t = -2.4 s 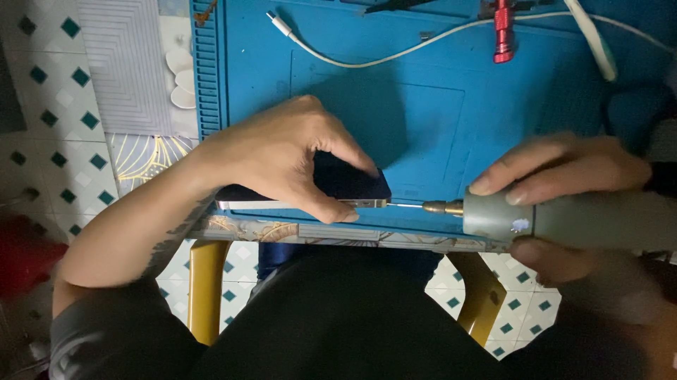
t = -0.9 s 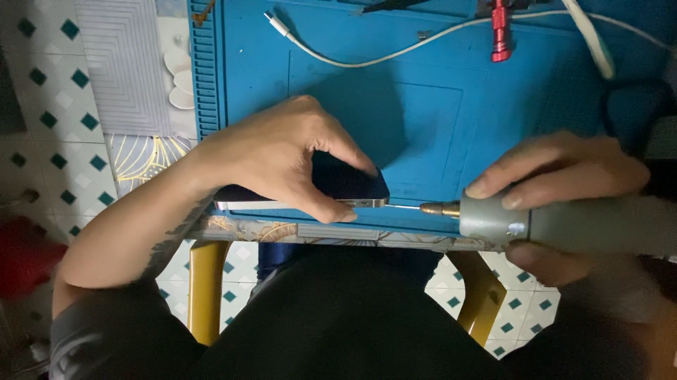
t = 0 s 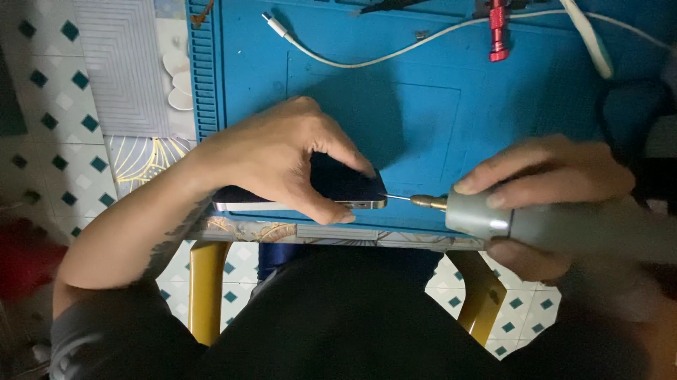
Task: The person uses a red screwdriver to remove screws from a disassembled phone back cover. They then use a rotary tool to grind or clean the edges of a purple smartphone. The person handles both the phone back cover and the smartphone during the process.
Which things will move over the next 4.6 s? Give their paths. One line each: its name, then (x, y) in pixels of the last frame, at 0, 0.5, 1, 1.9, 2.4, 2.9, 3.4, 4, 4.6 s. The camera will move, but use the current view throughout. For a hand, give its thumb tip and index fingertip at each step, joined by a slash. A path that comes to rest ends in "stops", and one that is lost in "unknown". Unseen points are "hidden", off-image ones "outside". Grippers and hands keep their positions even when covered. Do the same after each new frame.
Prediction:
gray rotary tool: (555, 225) (560, 232) (561, 232) (565, 228) (564, 230) (563, 231) (564, 230) (564, 232) (562, 237)
right hand: (492, 256)/(499, 199) (504, 263)/(501, 206) (506, 266)/(504, 208) (506, 261)/(506, 203) (510, 264)/(506, 206) (509, 263)/(505, 207) (510, 263)/(508, 205) (507, 264)/(505, 208) (508, 269)/(504, 212)

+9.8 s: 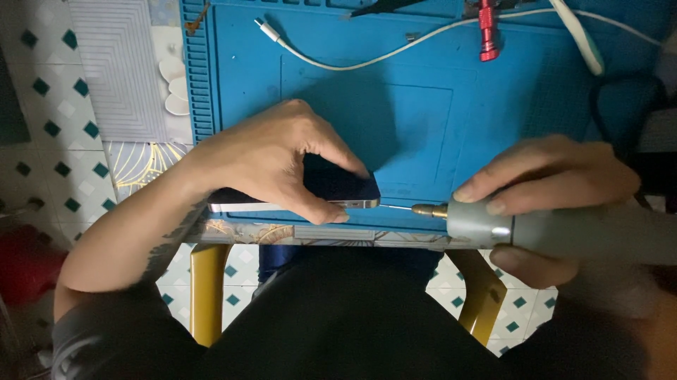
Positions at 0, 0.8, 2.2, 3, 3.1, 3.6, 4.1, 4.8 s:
purple smartphone: (315, 189) (316, 189) (315, 190) (329, 255) (326, 251) (355, 196) (358, 174) (357, 180)
gray rotary tool: (555, 232) (556, 233) (568, 235) (630, 89) (614, 97) (545, 232) (523, 256) (520, 229)
left hand: (345, 218)/(370, 188) (345, 218)/(371, 189) (345, 221)/(372, 189) (386, 233)/(392, 185) (372, 256)/(392, 194) (383, 234)/(387, 164) (381, 211)/(386, 148) (382, 215)/(383, 156)
right hand: (496, 267)/(491, 208) (496, 264)/(493, 207) (489, 264)/(487, 209) (559, 88)/(614, 27) (615, 100)/(592, 51) (548, 292)/(538, 215) (638, 256)/(568, 209) (498, 239)/(444, 202)

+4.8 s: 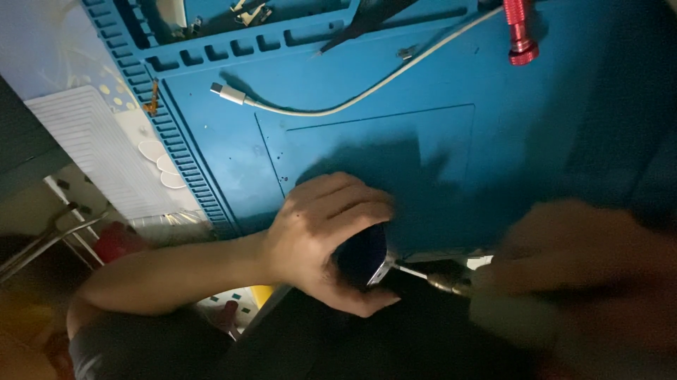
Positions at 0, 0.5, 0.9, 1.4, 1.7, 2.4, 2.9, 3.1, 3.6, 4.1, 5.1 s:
purple smartphone: (364, 260) (364, 259) (364, 258) (365, 257) (364, 258) (364, 258) (364, 258) (364, 258) (363, 258) (363, 258) (360, 279)
gray rotary tool: (571, 325) (565, 326) (565, 324) (565, 325) (564, 327) (565, 330) (562, 334) (564, 334) (565, 334) (564, 337) outside
left hand: (397, 301)/(391, 223) (396, 299)/(389, 223) (398, 297)/(390, 220) (396, 296)/(391, 221) (396, 295)/(392, 221) (399, 295)/(393, 222) (399, 294)/(393, 222) (398, 294)/(390, 221) (395, 296)/(391, 221) (397, 297)/(392, 220) (390, 322)/(390, 243)
right hand: (541, 330)/(471, 274) (538, 329)/(466, 282) (533, 331)/(470, 277) (532, 339)/(468, 277) (530, 335)/(467, 287) (530, 333)/(461, 291) (522, 344)/(455, 296) (527, 337)/(459, 292) (525, 342)/(461, 291) (524, 344)/(456, 295) (557, 341)/(474, 307)

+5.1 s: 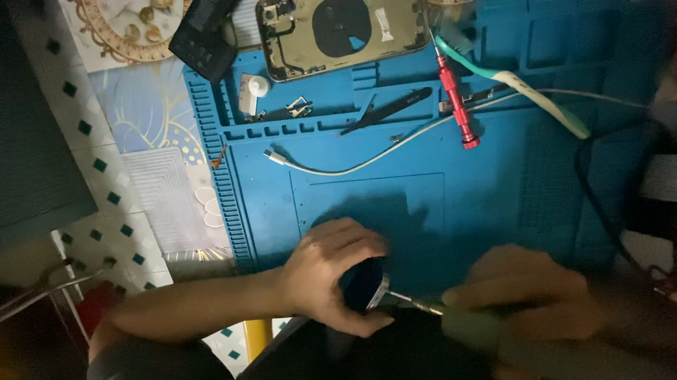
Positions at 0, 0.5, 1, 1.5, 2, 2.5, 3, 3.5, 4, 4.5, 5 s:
gray rotary tool: (529, 346) (528, 336) (525, 337) (524, 328) (524, 334) stops
right hand: (500, 316)/(445, 299) (504, 332)/(446, 285) (506, 318)/(449, 297) (507, 314)/(448, 283) (509, 314)/(446, 287) (504, 314)/(448, 291) (509, 315)/(450, 297) (504, 315)/(447, 291) stops

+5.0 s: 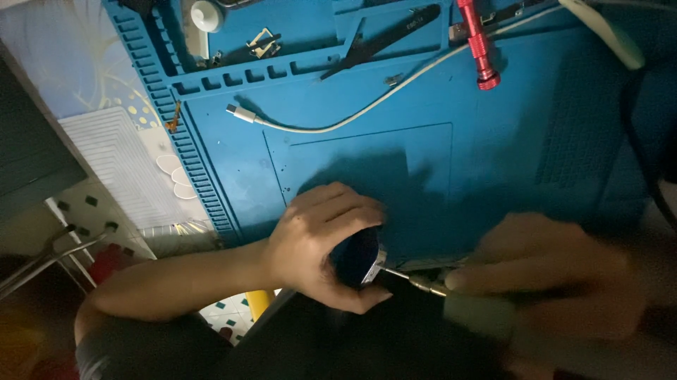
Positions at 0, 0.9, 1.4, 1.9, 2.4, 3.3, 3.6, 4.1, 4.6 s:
gray rotary tool: (547, 332) (546, 327) (544, 334) (544, 332) (545, 329) (545, 330) (547, 330) (547, 330) (543, 317)
right hand: (520, 311)/(449, 279) (522, 309)/(453, 276) (524, 323)/(447, 289) (518, 314)/(449, 281) (519, 311)/(450, 280) (520, 305)/(449, 281) (525, 312)/(453, 282) (519, 315)/(454, 279) (506, 327)/(451, 274)

